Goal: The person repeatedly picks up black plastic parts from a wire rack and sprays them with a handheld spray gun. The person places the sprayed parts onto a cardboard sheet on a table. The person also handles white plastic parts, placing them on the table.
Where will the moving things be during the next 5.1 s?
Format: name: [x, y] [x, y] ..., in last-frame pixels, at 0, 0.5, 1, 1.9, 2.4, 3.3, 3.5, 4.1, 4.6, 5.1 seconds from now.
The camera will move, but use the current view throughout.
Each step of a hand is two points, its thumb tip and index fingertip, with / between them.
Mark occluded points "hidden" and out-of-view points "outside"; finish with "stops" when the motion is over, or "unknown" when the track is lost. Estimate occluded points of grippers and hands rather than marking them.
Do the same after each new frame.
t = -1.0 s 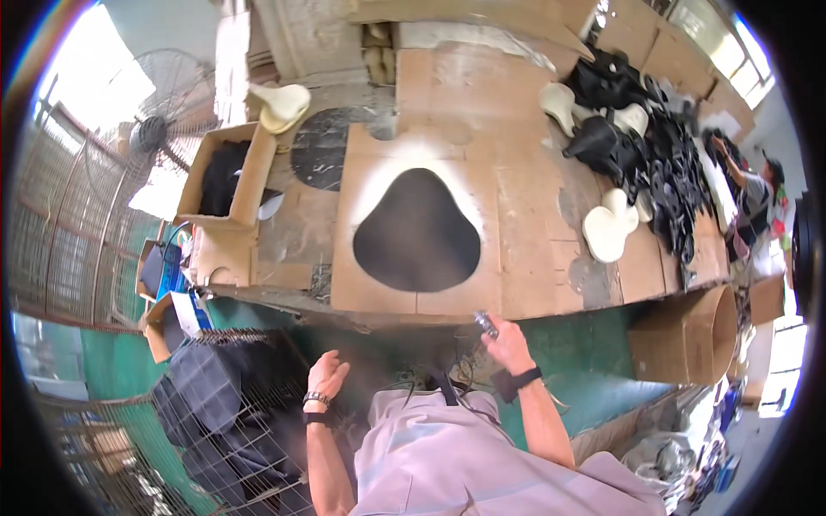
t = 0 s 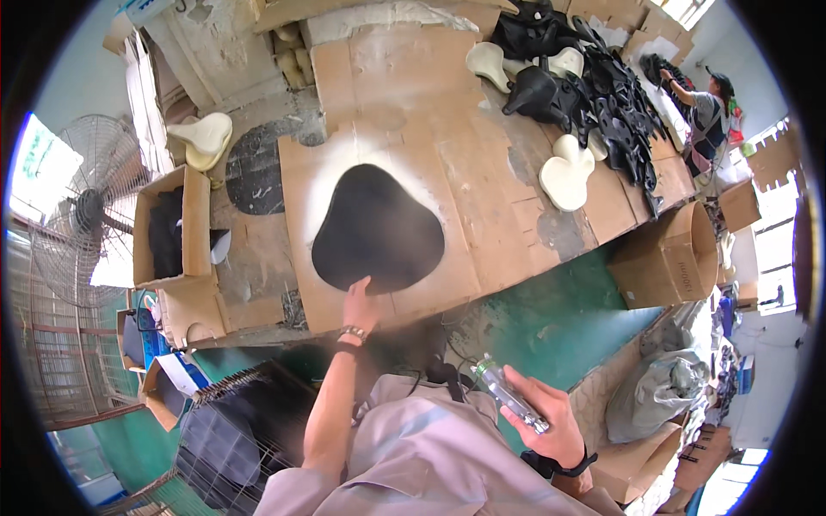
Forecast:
metal spray gun: [508, 395] [506, 415] [545, 414] [521, 373] [526, 393] [553, 401] [566, 403] [544, 363] [477, 348] [353, 398]
black saddle cover: [377, 233] [377, 233] [377, 233] [377, 233] [377, 233] [377, 233] [384, 234] [370, 143] [183, 468] outside
left hand: [377, 299]/[367, 280] [334, 408]/[333, 405] [331, 403]/[332, 404] [343, 407]/[343, 410] [336, 391]/[338, 387] [331, 278]/[321, 270] [333, 278]/[322, 268] [295, 173]/[303, 151] [224, 398]/[226, 392] [174, 462]/[167, 448]
right hand: [508, 411]/[512, 366] [508, 425]/[509, 386] [542, 426]/[544, 386] [520, 386]/[523, 345] [529, 411]/[522, 368] [540, 422]/[547, 385] [555, 416]/[566, 380] [540, 375]/[544, 337] [482, 362]/[457, 339] [366, 407]/[342, 390]

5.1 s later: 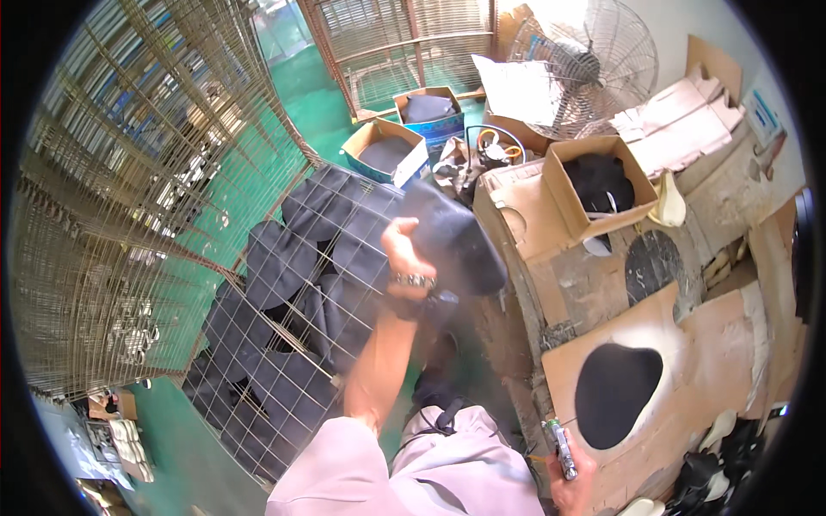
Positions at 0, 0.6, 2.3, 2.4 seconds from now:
metal spray gun: [561, 448] [515, 389] outside outside
black saddle cover: [452, 239] [314, 175] [555, 376] [555, 376]
left hand: [412, 216]/[430, 209] [274, 200]/[282, 201] [442, 364]/[443, 361] [440, 364]/[442, 362]
right hand: [556, 460]/[566, 436] [517, 403]/[518, 373] outside outside

